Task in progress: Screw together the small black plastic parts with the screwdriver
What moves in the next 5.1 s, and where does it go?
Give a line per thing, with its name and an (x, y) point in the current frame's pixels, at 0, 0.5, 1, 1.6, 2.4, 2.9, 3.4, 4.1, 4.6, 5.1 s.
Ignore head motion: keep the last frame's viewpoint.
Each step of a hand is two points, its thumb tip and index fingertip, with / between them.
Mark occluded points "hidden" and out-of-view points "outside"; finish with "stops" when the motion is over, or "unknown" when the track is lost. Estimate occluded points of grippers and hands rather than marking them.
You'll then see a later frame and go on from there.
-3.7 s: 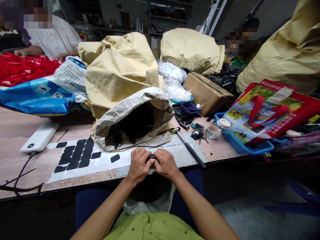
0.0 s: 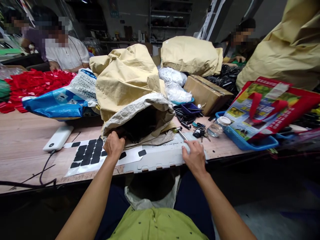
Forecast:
small hammer with yellow-tipped head: (188, 143) (192, 146) (167, 162) (165, 162) (186, 148) (186, 148) (186, 148) (186, 149) (186, 147) (161, 162)
small black plastic part: hidden (152, 152) (151, 152) (150, 152) (152, 153) (159, 171) hidden hidden hidden hidden
left hand: (124, 136)/(119, 135) (155, 154)/(154, 149) (153, 153)/(153, 150) (153, 153)/(153, 150) (154, 154)/(152, 151) (160, 174)/(162, 170) (156, 176)/(158, 171) (151, 151)/(149, 148) (153, 153)/(152, 149) (153, 153)/(153, 150)
right hand: (183, 148)/(182, 143) (191, 145)/(189, 143) (168, 163)/(165, 160) (167, 164)/(163, 153) (180, 141)/(180, 138) (179, 140)/(180, 137) (179, 140)/(180, 137) (179, 140)/(180, 137) (183, 143)/(181, 138) (162, 159)/(157, 150)

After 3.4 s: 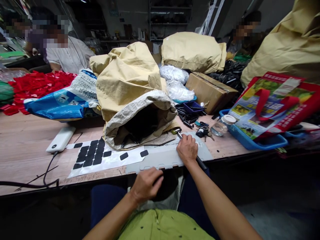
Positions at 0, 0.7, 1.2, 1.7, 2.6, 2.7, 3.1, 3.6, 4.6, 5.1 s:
small hammer with yellow-tipped head: (190, 148) (189, 149) (189, 147) (164, 163) (191, 146) stops
left hand: (158, 176)/(161, 172) (153, 151)/(151, 148) (155, 153)/(154, 149) (155, 153)/(155, 150) (156, 154)/(154, 151) (156, 154)/(154, 151) (157, 156)/(155, 152) (154, 154)/(155, 152) stops
right hand: (182, 140)/(183, 137) (182, 140)/(183, 137) (186, 143)/(184, 137) (165, 160)/(159, 151) (186, 138)/(184, 133) (185, 138)/(184, 132) (184, 138)/(184, 132) (184, 138)/(184, 133) (158, 156)/(159, 152) (156, 156)/(159, 155)

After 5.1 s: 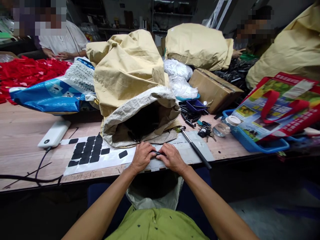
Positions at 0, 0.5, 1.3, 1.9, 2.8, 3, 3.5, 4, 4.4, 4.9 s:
small black plastic part: (157, 153) (157, 153) (158, 153) (158, 153) (161, 179) (156, 189) hidden hidden hidden hidden
small black plastic part: hidden hidden hidden hidden hidden hidden hidden (146, 146) (154, 151) (158, 152)
left hand: (154, 152)/(157, 152) (155, 152)/(156, 152) (156, 152)/(157, 151) (156, 152)/(157, 153) (159, 180)/(162, 177) (159, 190)/(159, 187) (136, 136)/(135, 142) (148, 147)/(146, 145) (155, 153)/(155, 149) (156, 152)/(156, 150)
right hand: (157, 156)/(160, 154) (157, 155)/(159, 154) (157, 155)/(159, 153) (158, 154)/(159, 156) (166, 155)/(163, 149) (166, 155)/(163, 151) (165, 155)/(163, 151) (167, 152)/(165, 149) (168, 152)/(164, 145) (158, 155)/(157, 150)

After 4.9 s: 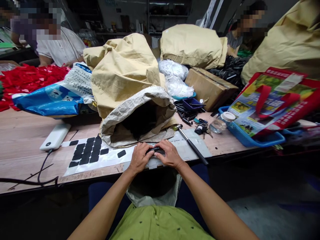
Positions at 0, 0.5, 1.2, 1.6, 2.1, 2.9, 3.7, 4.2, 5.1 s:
right hand: (155, 153)/(154, 148) (155, 151)/(156, 152) (153, 151)/(156, 155) (153, 150)/(155, 152) (154, 148)/(156, 151) (155, 149)/(155, 152) (153, 149)/(156, 152) (153, 151)/(156, 153) (153, 153)/(155, 150)

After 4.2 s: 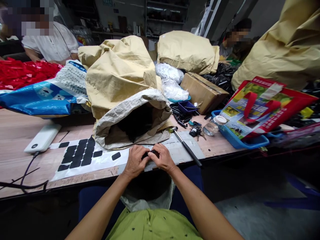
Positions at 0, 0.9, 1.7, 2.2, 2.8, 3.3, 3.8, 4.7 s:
small black plastic part: (150, 153) (148, 153) (148, 152) (148, 153) (148, 152) (148, 153) (150, 153) (150, 184)
left hand: (150, 155)/(150, 153) (149, 155)/(149, 152) (148, 153)/(148, 151) (148, 154)/(148, 152) (147, 153)/(148, 151) (147, 153)/(148, 153) (146, 152)/(149, 154) (150, 183)/(150, 187)
right hand: (149, 153)/(152, 155) (149, 155)/(151, 152) (149, 152)/(150, 155) (148, 154)/(150, 155) (148, 156)/(150, 153) (148, 153)/(150, 154) (153, 149)/(154, 156) (158, 145)/(155, 152)

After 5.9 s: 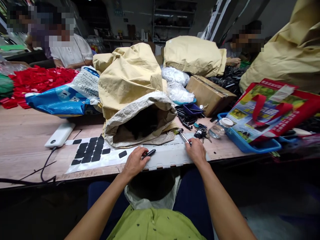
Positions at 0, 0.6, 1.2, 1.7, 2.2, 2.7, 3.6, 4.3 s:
small hammer with yellow-tipped head: (190, 146) (175, 162) (168, 161) (194, 148) stops
small black plastic part: (149, 154) (151, 154) (152, 153) (152, 153) (154, 164) hidden hidden hidden
left hand: (149, 156)/(149, 152) (152, 155)/(152, 152) (152, 155)/(153, 152) (154, 155)/(153, 149) (155, 167)/(158, 162) (159, 191)/(163, 183) (149, 136)/(146, 135) (158, 154)/(157, 151)
right hand: (189, 143)/(188, 142) (172, 161)/(170, 151) (168, 164)/(163, 152) (190, 146)/(188, 140) (188, 142)/(187, 139) stops

